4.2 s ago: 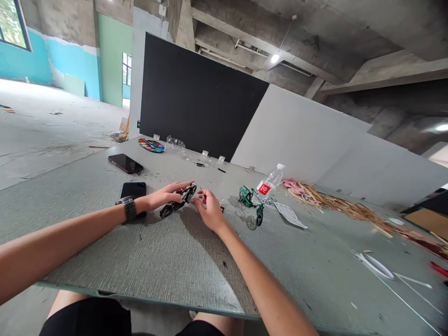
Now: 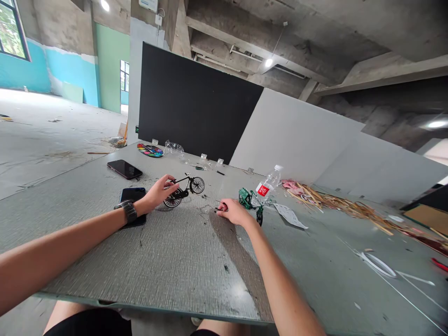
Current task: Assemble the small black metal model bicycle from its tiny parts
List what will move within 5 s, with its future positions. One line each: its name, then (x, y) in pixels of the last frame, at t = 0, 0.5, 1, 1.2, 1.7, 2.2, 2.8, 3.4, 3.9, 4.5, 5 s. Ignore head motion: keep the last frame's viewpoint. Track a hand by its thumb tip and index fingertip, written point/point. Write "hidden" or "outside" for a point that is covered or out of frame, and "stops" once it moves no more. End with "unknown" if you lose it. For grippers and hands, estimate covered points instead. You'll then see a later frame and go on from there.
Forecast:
small screwdriver: hidden hidden hidden hidden (209, 198) hidden hidden (205, 208) (203, 212) (200, 216) (199, 214)
small black bicycle part: (218, 210) (213, 203) (209, 203) (203, 203) (196, 208) (192, 204) (194, 200) (194, 199) (191, 201) hidden hidden
left hand: (179, 185)/(177, 183) (184, 191)/(184, 185) (184, 194)/(184, 187) (184, 193)/(183, 186) (186, 195)/(186, 187) (186, 193)/(186, 186) (185, 190)/(184, 186) (185, 188)/(184, 189) stops
right hand: (219, 214)/(223, 211) (212, 205)/(223, 205) (207, 207)/(219, 206) (202, 204)/(217, 203) (193, 204)/(208, 205) (190, 205)/(204, 207) (196, 203)/(201, 212) (196, 202)/(205, 209) (193, 204)/(203, 211) (192, 206)/(200, 213) (191, 206)/(199, 212)

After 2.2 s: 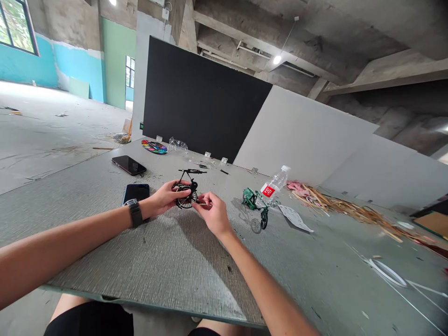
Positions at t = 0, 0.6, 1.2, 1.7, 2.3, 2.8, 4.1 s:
small screwdriver: hidden hidden (209, 207) (207, 211) (204, 215) (203, 213) (207, 210)

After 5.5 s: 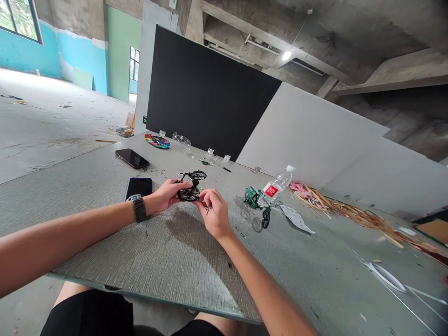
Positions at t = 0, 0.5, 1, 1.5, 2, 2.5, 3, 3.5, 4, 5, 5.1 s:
small screwdriver: (209, 208) (210, 206) (209, 208) (208, 208) (209, 208) hidden hidden hidden hidden (212, 199) (212, 199)

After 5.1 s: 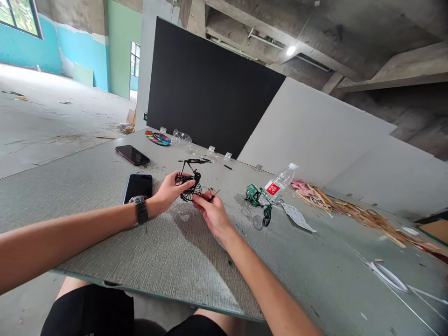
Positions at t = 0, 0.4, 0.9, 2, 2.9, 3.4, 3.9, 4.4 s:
right hand: (194, 196)/(207, 200) (193, 197)/(207, 200) (193, 197)/(208, 200) (201, 191)/(213, 199) (193, 199)/(208, 204) (202, 192)/(213, 200) (197, 193)/(208, 199) (193, 196)/(208, 200)

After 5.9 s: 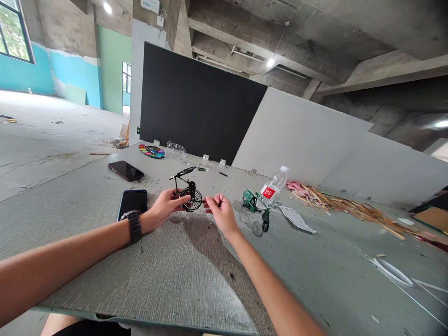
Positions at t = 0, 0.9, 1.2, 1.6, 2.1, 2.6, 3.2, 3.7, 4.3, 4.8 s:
small screwdriver: hidden (218, 197) (216, 198) (222, 201) (216, 213) (216, 214) (217, 211) (221, 208) (220, 214) (219, 215)
left hand: (192, 196)/(190, 195) (186, 189)/(185, 194) (186, 189)/(186, 194) (186, 190)/(185, 194) (187, 191)/(185, 195) stops
right hand: (207, 196)/(217, 204) (214, 193)/(205, 200) (212, 194)/(203, 201) (214, 205)/(217, 210) (206, 217)/(210, 219) (207, 218)/(210, 219) (208, 216)/(212, 217) (217, 208)/(211, 210) (214, 217)/(211, 218) (214, 219)/(212, 220)

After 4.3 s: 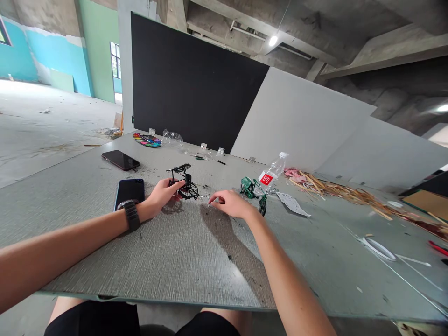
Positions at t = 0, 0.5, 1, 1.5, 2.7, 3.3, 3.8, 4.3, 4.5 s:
small screwdriver: (218, 201) (218, 202) (218, 203) (217, 204) (216, 203) (214, 202) (215, 191) (207, 195) (206, 195)
right hand: (212, 203)/(210, 205) (212, 205)/(210, 206) (213, 206)/(209, 206) (212, 208)/(208, 208) (211, 207)/(207, 208) (208, 205)/(204, 206) (209, 191)/(205, 193) (199, 195)/(195, 196) (198, 195)/(194, 196)

